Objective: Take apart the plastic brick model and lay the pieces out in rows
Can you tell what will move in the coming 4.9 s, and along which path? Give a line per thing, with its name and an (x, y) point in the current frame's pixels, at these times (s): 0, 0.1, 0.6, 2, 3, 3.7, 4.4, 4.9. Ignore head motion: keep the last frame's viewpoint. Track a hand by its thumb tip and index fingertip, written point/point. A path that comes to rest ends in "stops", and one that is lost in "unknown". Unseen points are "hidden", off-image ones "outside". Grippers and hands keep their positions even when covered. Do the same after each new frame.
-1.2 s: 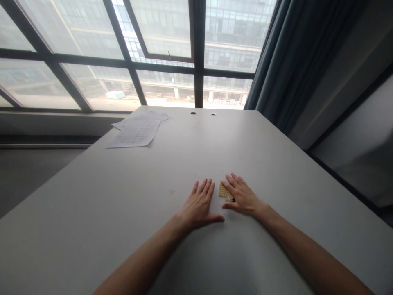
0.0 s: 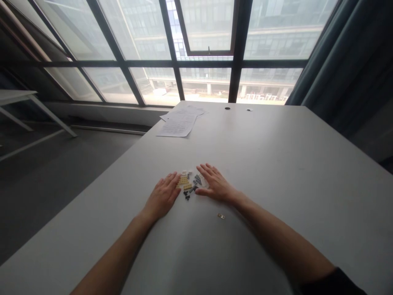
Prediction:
bunch of small tan, grey and white plastic bricks: (190, 184) (193, 183) (192, 178) (191, 176) (184, 178) (216, 179) (233, 181) (234, 180)
left hand: (181, 188)/(182, 175) (185, 187)/(181, 170) (187, 181)/(190, 173) (186, 225)/(187, 167) (189, 189)/(183, 174) (220, 183)/(222, 170) (221, 185)/(222, 169) (224, 186)/(223, 178)
right hand: (194, 195)/(197, 168) (204, 219)/(208, 179) (188, 193)/(195, 169) (314, 237)/(292, 174) (239, 223)/(236, 215) (221, 190)/(220, 174) (233, 196)/(237, 170) (236, 190)/(238, 172)

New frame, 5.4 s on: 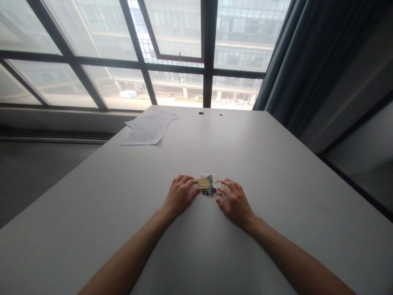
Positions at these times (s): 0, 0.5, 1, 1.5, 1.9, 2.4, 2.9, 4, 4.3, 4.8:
long wide tan plate: hidden hidden (203, 191) (200, 199) (200, 199) (203, 202) (196, 202) (177, 208) stops
left hand: (198, 187)/(198, 183) (198, 180)/(199, 180) (198, 194)/(200, 191) (196, 200)/(199, 199) (199, 202)/(200, 199) (203, 215)/(209, 211) (200, 211)/(199, 193) (185, 215)/(187, 199) stops
right hand: (219, 200)/(216, 190) (216, 205)/(212, 192) (210, 191)/(209, 191) (210, 199)/(209, 198) (208, 201)/(209, 198) (209, 199)/(210, 195) (210, 198)/(212, 190) (208, 182)/(205, 183) stops

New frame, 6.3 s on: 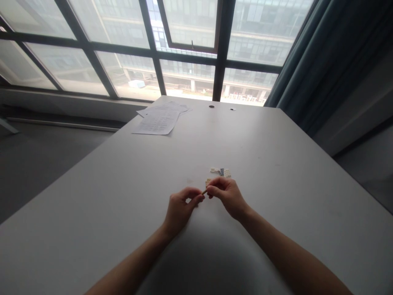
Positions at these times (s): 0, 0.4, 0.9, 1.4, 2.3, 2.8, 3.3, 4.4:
long thin tan plate: (204, 192) (204, 196) (205, 194) (208, 195) (200, 198) stops
left hand: (203, 195)/(201, 196) (202, 202)/(205, 201) (203, 206)/(208, 204) (195, 200)/(195, 183) (194, 205)/(197, 191) (197, 190)/(199, 181) (211, 176)/(212, 180) (223, 183)/(220, 182)
right hand: (207, 188)/(209, 188) (206, 194)/(204, 188) (203, 207)/(203, 186) (210, 201)/(208, 189) (202, 205)/(199, 194) (220, 198)/(217, 188) (230, 194)/(226, 188) (219, 190)/(223, 174)

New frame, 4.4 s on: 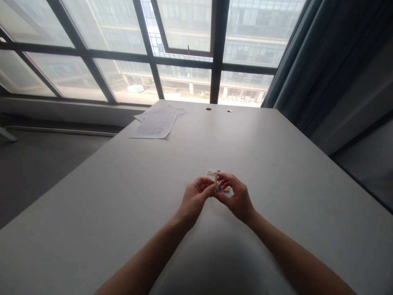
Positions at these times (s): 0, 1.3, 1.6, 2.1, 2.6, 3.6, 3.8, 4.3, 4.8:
long narrow tan plate: (216, 182) (205, 208) (199, 207) (198, 201) (196, 202) (201, 202) stops
thick tan brick: hidden hidden hidden hidden hidden (214, 184) (213, 180) (219, 190) (218, 193)
left hand: (218, 186)/(214, 185) (191, 202)/(193, 192) (193, 209)/(194, 192) (194, 209)/(197, 193) unknown
right hand: (214, 193)/(217, 176) (206, 220)/(207, 201) (203, 217)/(204, 199) (200, 212)/(201, 196) (198, 211)/(200, 196) (234, 198)/(233, 192) (232, 196)/(231, 189) (219, 195)/(219, 184) (219, 197)/(219, 185)

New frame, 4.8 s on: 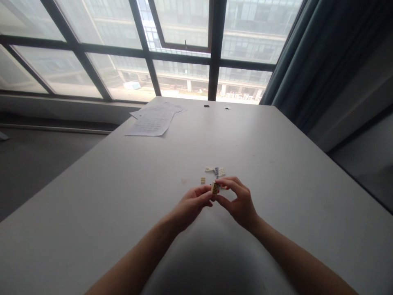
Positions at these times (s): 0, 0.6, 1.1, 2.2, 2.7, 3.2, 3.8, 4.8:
thick tan brick: (215, 190) (214, 196) (208, 204) (207, 199) stops
left hand: (214, 193)/(218, 191) (208, 196)/(205, 189) (200, 208)/(204, 202) (201, 209)/(206, 203) (203, 212)/(208, 204) stops
right hand: (216, 194)/(216, 182) (215, 202)/(213, 191) (209, 211)/(209, 196) (210, 186)/(209, 181) (220, 184)/(221, 177) (219, 182)/(219, 179) (211, 178)/(207, 171) (217, 202)/(212, 194)

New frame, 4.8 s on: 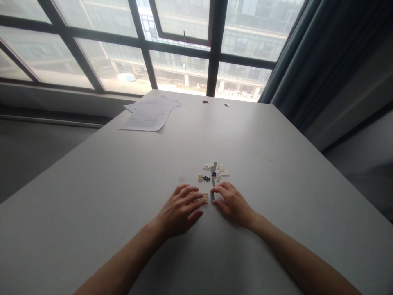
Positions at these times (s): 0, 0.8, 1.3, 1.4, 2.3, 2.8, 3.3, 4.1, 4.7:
small tan plate: (200, 178) (200, 178) (200, 177) (200, 177) (216, 189) (218, 192) (221, 194) (219, 202) (201, 215)
left hand: (202, 211)/(208, 203) (201, 210)/(207, 202) (200, 179)/(200, 173) (200, 178)/(200, 174) (217, 193)/(216, 186) (218, 196)/(219, 188) (203, 185)/(203, 179) (194, 186)/(196, 182) (191, 184)/(194, 180)
right hand: (215, 200)/(211, 192) (210, 203)/(208, 191) (220, 191)/(218, 185) (220, 191)/(218, 185) (217, 191)/(218, 192) (218, 193)/(214, 193) (223, 194)/(220, 190) (219, 205)/(217, 201) (206, 213)/(203, 204)

